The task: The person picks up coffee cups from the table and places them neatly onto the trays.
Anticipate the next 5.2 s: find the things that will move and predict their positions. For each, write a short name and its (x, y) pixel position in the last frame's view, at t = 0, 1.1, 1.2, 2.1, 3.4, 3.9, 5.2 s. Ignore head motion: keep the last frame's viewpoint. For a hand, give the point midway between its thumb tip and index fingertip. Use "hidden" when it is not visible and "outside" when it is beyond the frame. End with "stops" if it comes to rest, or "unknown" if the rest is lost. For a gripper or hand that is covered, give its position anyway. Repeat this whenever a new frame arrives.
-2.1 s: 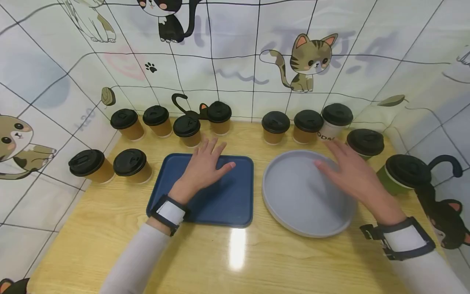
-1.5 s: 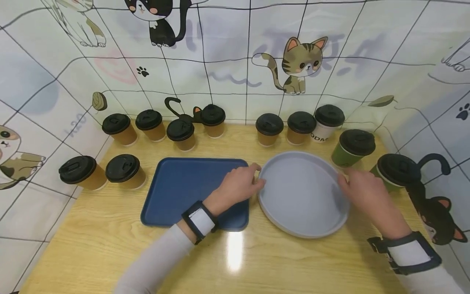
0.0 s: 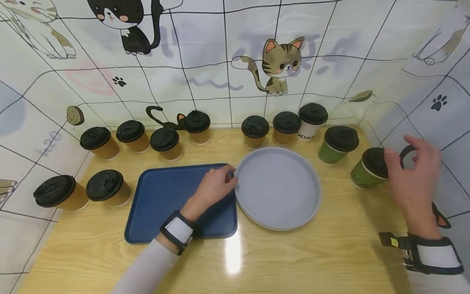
green cup with black lid: (372, 167) (373, 166) (374, 167) (329, 148) (298, 155) stops
right hand: (402, 145) (384, 163) (386, 161) (338, 146) (306, 152) (311, 149) (345, 138)

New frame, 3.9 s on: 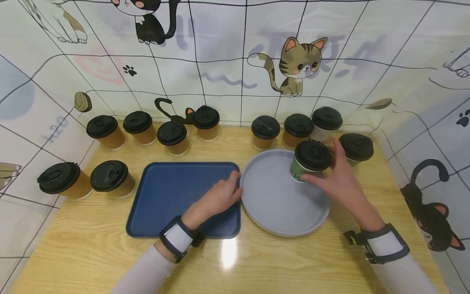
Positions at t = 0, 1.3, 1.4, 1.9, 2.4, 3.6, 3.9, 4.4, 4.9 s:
green cup with black lid: (310, 161) (310, 161) (310, 161) (310, 161) (310, 161) (310, 161) (310, 161) (296, 153) (290, 151)
green cup with black lid: (355, 149) (351, 151) (351, 152) (368, 156) (365, 174) (324, 189) (324, 187) (322, 175) (318, 170)
left hand: (245, 182) (245, 182) (245, 182) (249, 168) (250, 166) (249, 168) (250, 169) (245, 176) (248, 170)
right hand: (323, 156) (359, 147) (360, 148) (382, 154) (378, 174) (335, 187) (358, 172) (365, 160) (363, 147)

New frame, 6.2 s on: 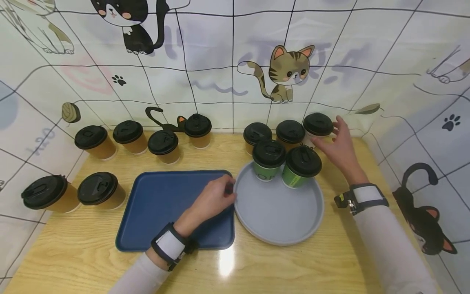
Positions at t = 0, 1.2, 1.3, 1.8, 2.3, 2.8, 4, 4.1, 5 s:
green cup with black lid: (268, 159) (268, 159) (268, 159) (268, 159) (268, 159) (268, 159) (268, 159) (268, 159) (255, 167)
green cup with black lid: (301, 167) (301, 167) (301, 167) (301, 167) (301, 167) (301, 167) (301, 167) (301, 167) (285, 159)
white printed cup with black lid: (316, 130) (331, 133) (337, 135) (352, 149) (354, 166) (335, 186) (317, 197) (318, 196) (313, 180)
right hand: (330, 126) (340, 127) (345, 130) (362, 144) (366, 164) (346, 186) (325, 195) (325, 196) (355, 161)

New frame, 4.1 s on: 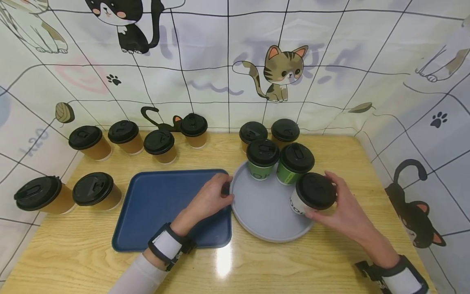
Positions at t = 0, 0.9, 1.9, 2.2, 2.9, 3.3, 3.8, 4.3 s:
green cup with black lid: (262, 158) (251, 166) (245, 181) stops
green cup with black lid: (295, 163) (280, 157) (263, 157) stops
white printed cup with black lid: (313, 194) (308, 178) (295, 164) (292, 162) stops
brown cup with black lid: (284, 133) (284, 133) (284, 133) (284, 133) (284, 130) (304, 126) (329, 134) (350, 148)
right hand: (320, 193) (349, 159) (311, 135) (299, 132) (290, 129) (310, 124) (336, 131) (358, 145)

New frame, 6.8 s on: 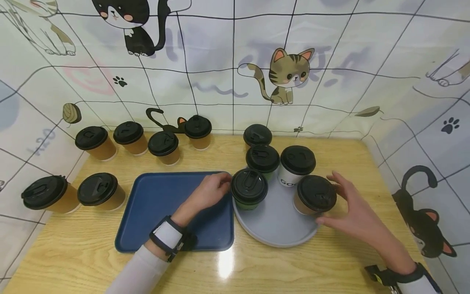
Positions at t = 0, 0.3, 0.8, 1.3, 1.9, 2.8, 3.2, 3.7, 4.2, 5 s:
green cup with black lid: (250, 189) (250, 189) (249, 189) (256, 205) (273, 217) (311, 215) (313, 214) (320, 198) stops
green cup with black lid: (263, 162) (263, 162) (263, 162) (252, 171) (249, 187) (271, 216) (273, 217) (292, 222) stops
white printed cup with black lid: (296, 166) (296, 166) (296, 166) (282, 160) (266, 160) (248, 186) (249, 188) (254, 203) stops
brown cup with black lid: (314, 195) (314, 195) (314, 195) (309, 181) (298, 168) (266, 163) (265, 163) (253, 170) stops
left hand: (235, 182) (240, 173) (243, 174) (237, 179) (235, 180) (234, 183) (235, 184) (235, 188) stops
right hand: (327, 195) (347, 178) (352, 162) (353, 160) (350, 159) (339, 163) (331, 160) (300, 141) (272, 135) (263, 135)

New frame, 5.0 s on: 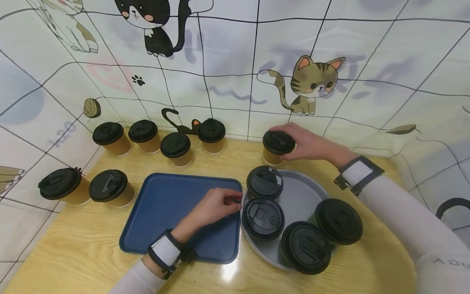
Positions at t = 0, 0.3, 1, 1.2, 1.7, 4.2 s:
round gray tray: (289, 220) (289, 220) (289, 220) (289, 220) (289, 220) (330, 189)
green cup with black lid: (337, 221) (337, 221) (337, 221) (337, 221) (337, 221) (378, 185)
green cup with black lid: (305, 247) (305, 247) (305, 247) (305, 247) (305, 247) (351, 207)
white printed cup with black lid: (263, 220) (263, 220) (263, 220) (263, 220) (263, 220) (311, 187)
brown cup with black lid: (264, 183) (264, 183) (264, 183) (264, 183) (264, 183) (306, 156)
brown cup with black lid: (278, 147) (297, 148) (315, 173) (312, 180) (309, 185) (345, 157)
left hand: (246, 202) (246, 202) (246, 202) (246, 201) (246, 201) (282, 186)
right hand: (279, 145) (300, 147) (320, 171) (315, 177) (314, 182) unknown

